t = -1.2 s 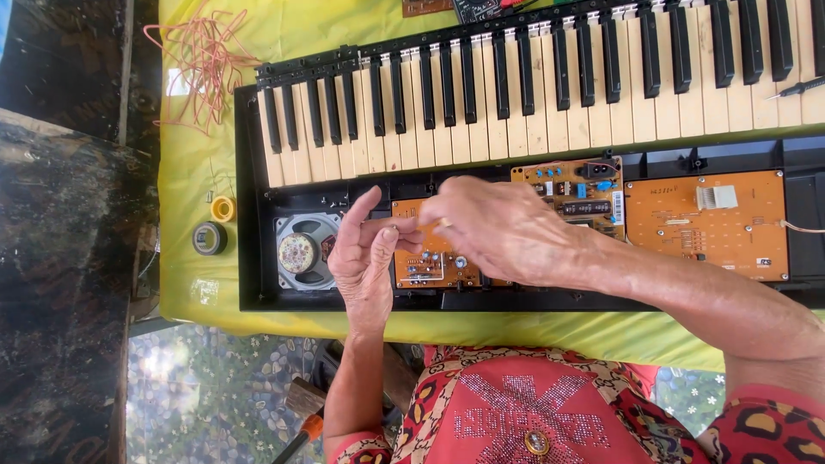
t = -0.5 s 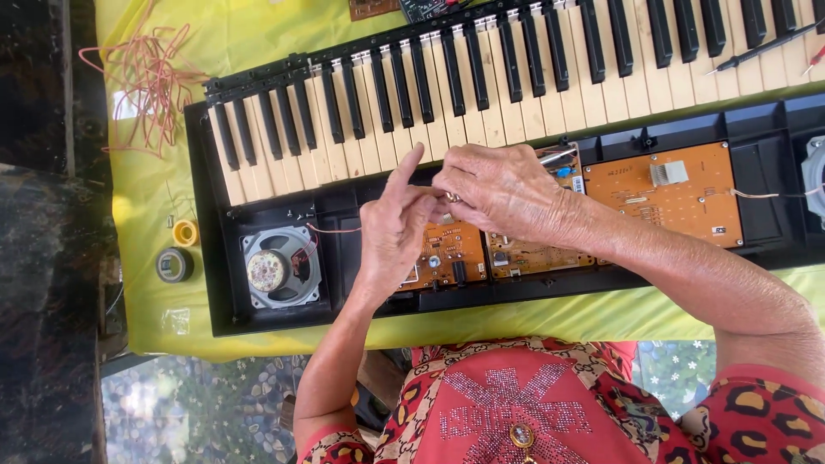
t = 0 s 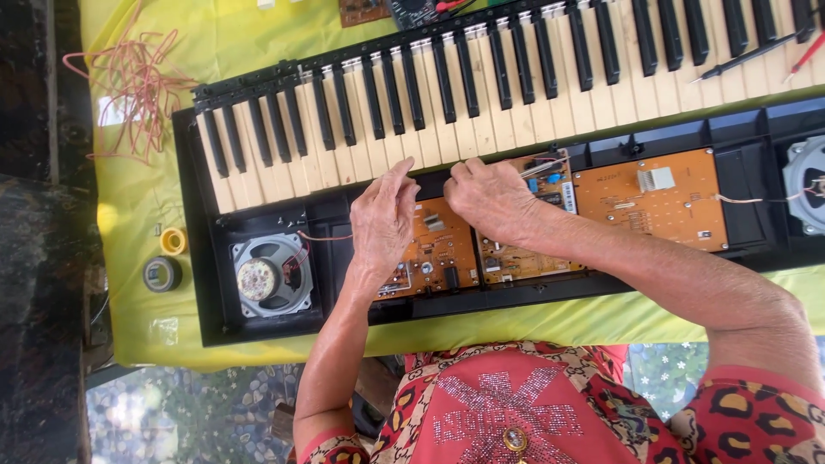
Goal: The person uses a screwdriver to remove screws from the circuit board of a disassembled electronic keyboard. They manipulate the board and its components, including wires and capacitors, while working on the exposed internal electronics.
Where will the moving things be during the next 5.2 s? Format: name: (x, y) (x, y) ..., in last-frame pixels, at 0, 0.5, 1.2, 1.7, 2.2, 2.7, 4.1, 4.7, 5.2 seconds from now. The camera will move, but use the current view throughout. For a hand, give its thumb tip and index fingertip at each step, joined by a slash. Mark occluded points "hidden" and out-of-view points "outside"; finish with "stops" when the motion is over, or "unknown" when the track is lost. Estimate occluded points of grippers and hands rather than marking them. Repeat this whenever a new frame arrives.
small screwdriver with brass-colored cap: hidden hidden hidden (475, 179) (492, 167) (483, 187) (452, 195) hidden hidden
left hand: (415, 186)/(413, 159) (427, 190)/(434, 171) (443, 195)/(451, 186) (450, 215)/(455, 199) (443, 215)/(452, 202) stops
right hand: (466, 194)/(466, 192) (456, 190)/(457, 191) (465, 195)/(469, 196) (471, 184)/(475, 175) (474, 178)/(470, 169) (468, 199)/(463, 190) (457, 193)/(446, 183) (461, 198)/(444, 190) (454, 201)/(443, 189)

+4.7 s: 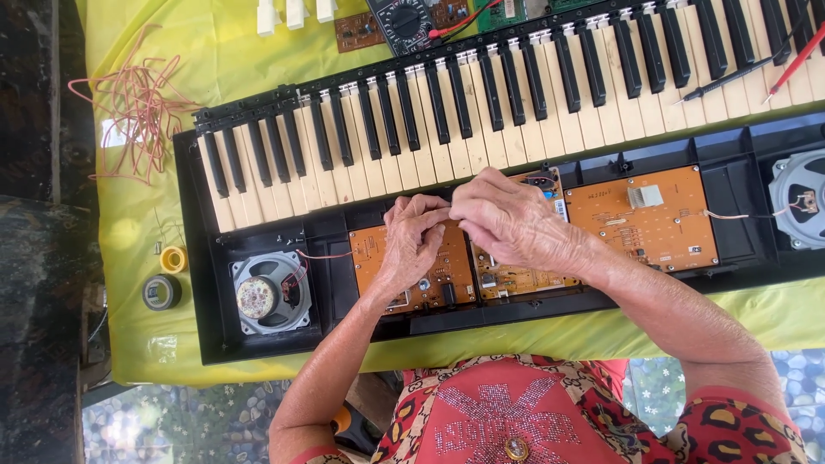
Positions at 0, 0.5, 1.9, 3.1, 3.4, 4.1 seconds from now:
small screwdriver with brass-colored cap: hidden hidden (437, 211) hidden hidden (431, 239)
left hand: (440, 229)/(456, 218) (441, 231)/(454, 218) (438, 230)/(453, 225) (431, 217)/(422, 216) (459, 239)/(448, 228) (463, 221)/(451, 217)
right hand: (462, 217)/(446, 210) (456, 220)/(446, 209) (427, 226)/(427, 211) (458, 215)/(449, 204) (449, 237)/(435, 239) (435, 241)/(414, 226)

